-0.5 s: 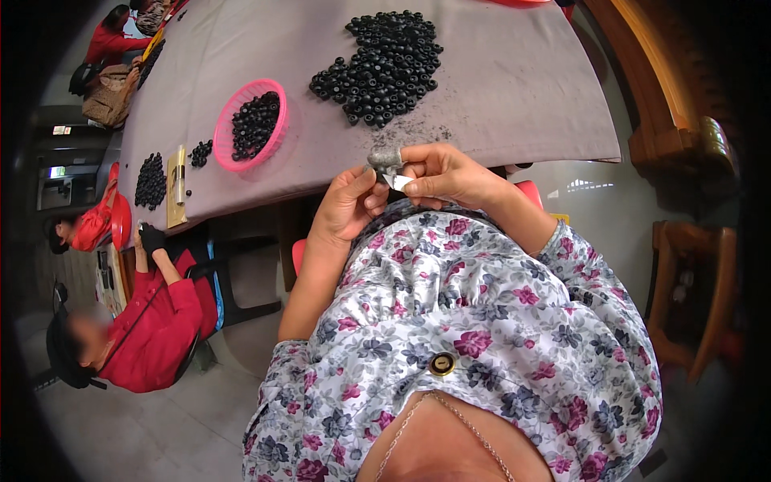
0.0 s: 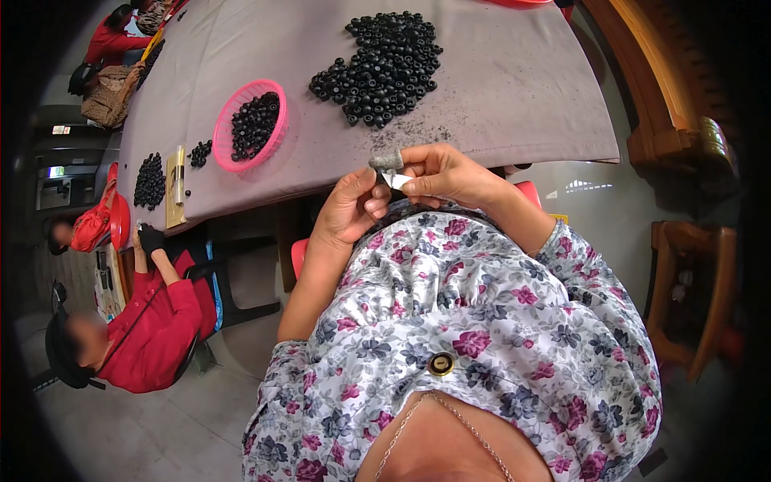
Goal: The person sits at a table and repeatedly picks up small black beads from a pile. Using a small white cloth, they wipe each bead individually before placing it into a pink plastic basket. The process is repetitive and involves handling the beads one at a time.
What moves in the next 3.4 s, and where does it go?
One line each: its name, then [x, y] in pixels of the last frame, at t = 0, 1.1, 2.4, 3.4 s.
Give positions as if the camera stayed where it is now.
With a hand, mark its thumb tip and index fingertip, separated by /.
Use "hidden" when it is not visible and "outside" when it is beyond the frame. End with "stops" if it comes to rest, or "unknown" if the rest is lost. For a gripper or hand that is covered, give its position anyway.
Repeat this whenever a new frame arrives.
left hand: [366, 171]/[379, 175] [369, 172]/[384, 176] [372, 174]/[389, 179] [250, 121]/[249, 121]
right hand: [403, 184]/[385, 176] [408, 181]/[389, 173] [409, 183]/[392, 179] [411, 170]/[407, 174]

